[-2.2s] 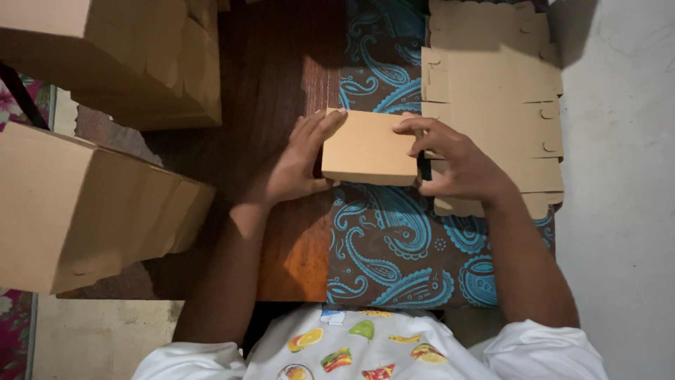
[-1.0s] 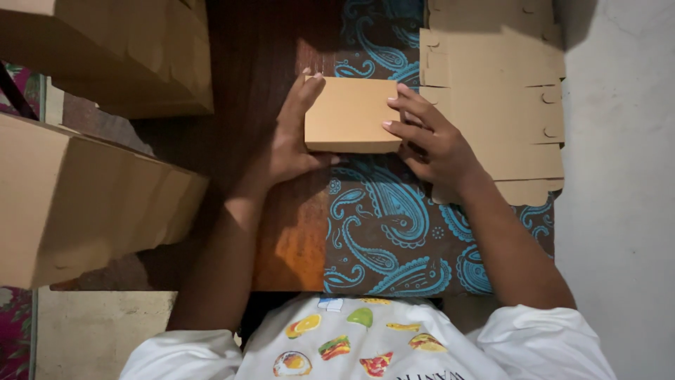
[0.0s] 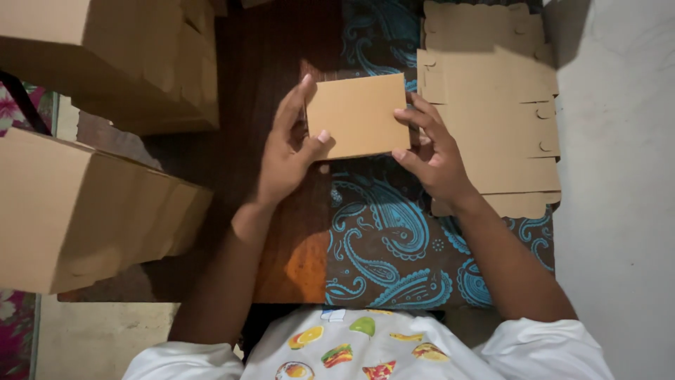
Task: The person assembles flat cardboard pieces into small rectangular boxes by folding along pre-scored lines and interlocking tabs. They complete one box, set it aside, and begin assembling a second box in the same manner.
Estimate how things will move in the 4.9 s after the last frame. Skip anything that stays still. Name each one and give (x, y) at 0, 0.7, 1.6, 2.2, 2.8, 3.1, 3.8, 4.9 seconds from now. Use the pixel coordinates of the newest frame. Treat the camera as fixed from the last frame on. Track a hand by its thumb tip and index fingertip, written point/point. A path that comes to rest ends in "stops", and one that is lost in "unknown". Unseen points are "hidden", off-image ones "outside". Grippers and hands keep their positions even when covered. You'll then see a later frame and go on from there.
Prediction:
flat die-cut cardboard box blank: (488, 99) (488, 99) (488, 99) (488, 99) (510, 58) (502, 54) (527, 66) (379, 129)
left hand: (328, 134)/(307, 79) (327, 128)/(331, 115) (330, 132)/(334, 124) (336, 136)/(338, 127) (337, 134)/(341, 131) (335, 135)/(339, 133) (358, 139)/(366, 134) (233, 92)/(323, 83)
right hand: (396, 152)/(400, 115) (376, 1)/outside outside (440, 123)/(445, 102) (533, 105)/(535, 85) (514, 85)/(506, 63) (557, 82)/(551, 61) (527, 132)/(504, 127)

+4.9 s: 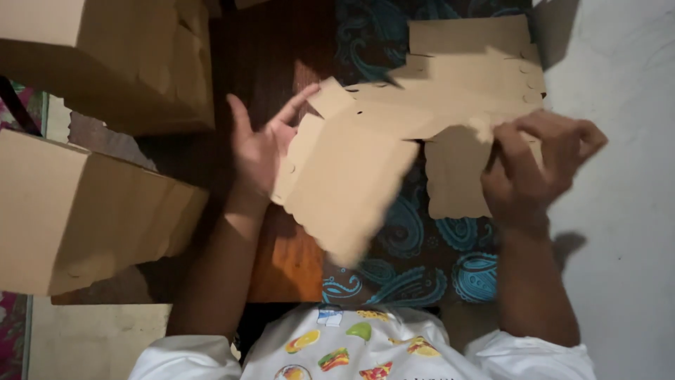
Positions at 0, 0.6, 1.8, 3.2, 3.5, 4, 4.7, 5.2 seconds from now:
flat die-cut cardboard box blank: (374, 132) (455, 50) (351, 156) (350, 128) (350, 128) (351, 129) (347, 124) (342, 113)
left hand: (229, 95)/(319, 86) (231, 96)/(298, 78) (312, 89)/(308, 59) (299, 80)/(287, 53) (316, 91)/(320, 68) (306, 100)/(322, 88) (310, 135)/(272, 88) (293, 98)/(281, 92)
right hand: (519, 134)/(497, 129) (536, 151)/(539, 169) (399, 74)/(408, 40) (398, 75)/(410, 46) (383, 87)/(397, 46) (383, 92)/(379, 71) (391, 116)/(402, 82) (392, 110)/(404, 89)

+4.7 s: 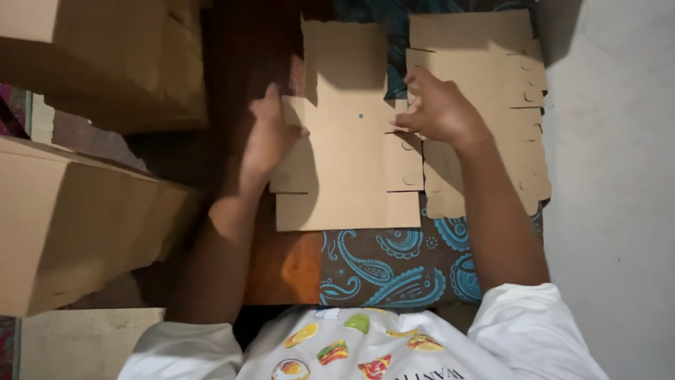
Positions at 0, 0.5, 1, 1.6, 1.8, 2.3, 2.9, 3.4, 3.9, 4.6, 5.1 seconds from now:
flat die-cut cardboard box blank: (347, 126) (343, 115) (348, 119) (352, 94) (354, 92) (337, 89) (336, 96) stops
left hand: (309, 136)/(270, 87) (292, 97)/(280, 91) (329, 143)/(329, 122) (311, 111)/(303, 92) (299, 117)/(274, 73) (275, 119)/(263, 84) (326, 150)/(330, 131) (319, 159)/(322, 135) (305, 165)/(290, 111) (318, 199)/(316, 192) (330, 208)/(333, 197)
right hand: (393, 120)/(405, 85) (395, 113)/(407, 92) (379, 129)/(370, 97) (391, 103)/(380, 89) (422, 86)/(422, 77) (405, 133)/(414, 110) (376, 143)/(384, 105) (364, 159)/(361, 128) (402, 170)/(401, 133) (369, 194)/(374, 166) (364, 208)/(356, 179)

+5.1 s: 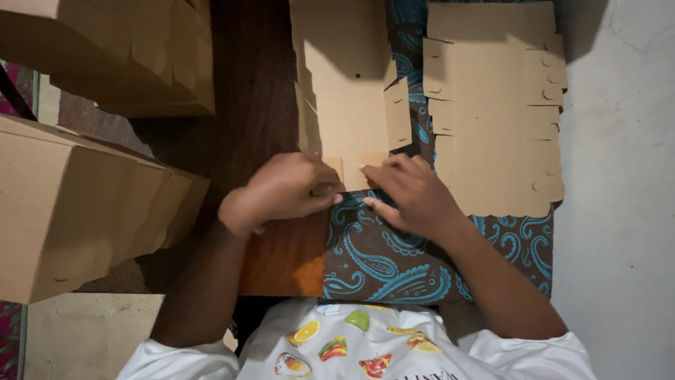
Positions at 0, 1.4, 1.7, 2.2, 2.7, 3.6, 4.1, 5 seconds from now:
flat die-cut cardboard box blank: (344, 87) (353, 85) (353, 86) (352, 85) (350, 87) (353, 97) (355, 110) (347, 115)
left hand: (335, 198)/(339, 187) (312, 145)/(316, 127) (333, 146)/(343, 155) (344, 178)/(355, 140) (320, 120)/(318, 122) (321, 28)/(322, 26) (344, 51)/(315, 55) (304, 22)/outside
right hand: (370, 198)/(362, 169) (402, 130)/(405, 124) (376, 166)/(366, 156) (365, 180)/(360, 151) (359, 128)/(354, 102) (384, 66)/(389, 65) (360, 37)/outside (362, 65)/(374, 24)

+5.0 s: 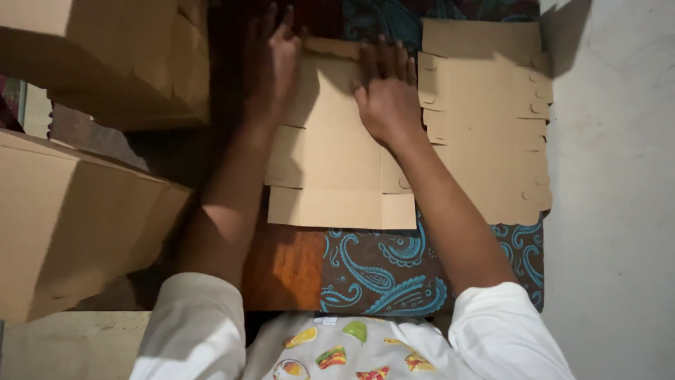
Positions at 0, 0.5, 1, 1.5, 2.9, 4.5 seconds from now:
flat die-cut cardboard box blank: (340, 129) (346, 134) (351, 112) (348, 127) (354, 135) (353, 89)
left hand: (297, 39)/(299, 13) (323, 98)/(322, 68) (364, 148)/(359, 107) (351, 119)/(353, 95) (376, 238)/(362, 220) (342, 143)/(346, 114)
right hand: (354, 81)/(365, 42) (369, 89)/(371, 32) (390, 31)/(381, 40) (376, 154)/(370, 132) (402, 178)/(381, 157) (396, 39)/outside

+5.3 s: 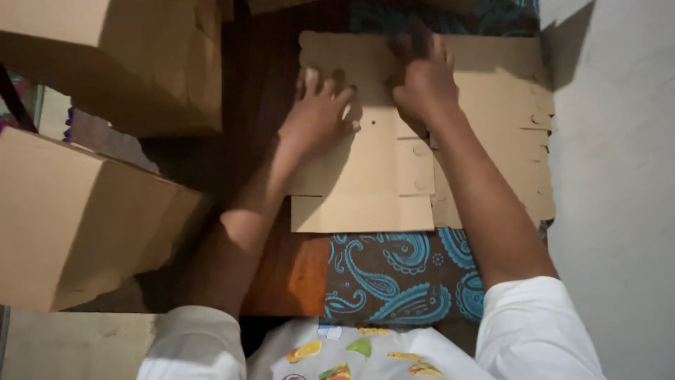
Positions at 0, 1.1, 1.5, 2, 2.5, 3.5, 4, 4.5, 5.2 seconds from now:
flat die-cut cardboard box blank: (362, 132) (360, 144) (358, 146) (364, 147) stops
left hand: (360, 126)/(354, 91) (378, 135)/(365, 100) (384, 129)/(371, 100) (392, 128)/(395, 105) (397, 132)/(408, 113) (396, 120)/(411, 72) (403, 115)/(408, 77) (399, 120)/(410, 71) (402, 113)/(409, 84)
right hand: (403, 88)/(393, 39) (388, 68)/(376, 48) (421, 72)/(425, 74) (407, 53)/(410, 51) (412, 37)/(424, 35) (421, 78)/(413, 72) (425, 78)/(418, 58) (415, 72)/(412, 60) (422, 75)/(420, 59)

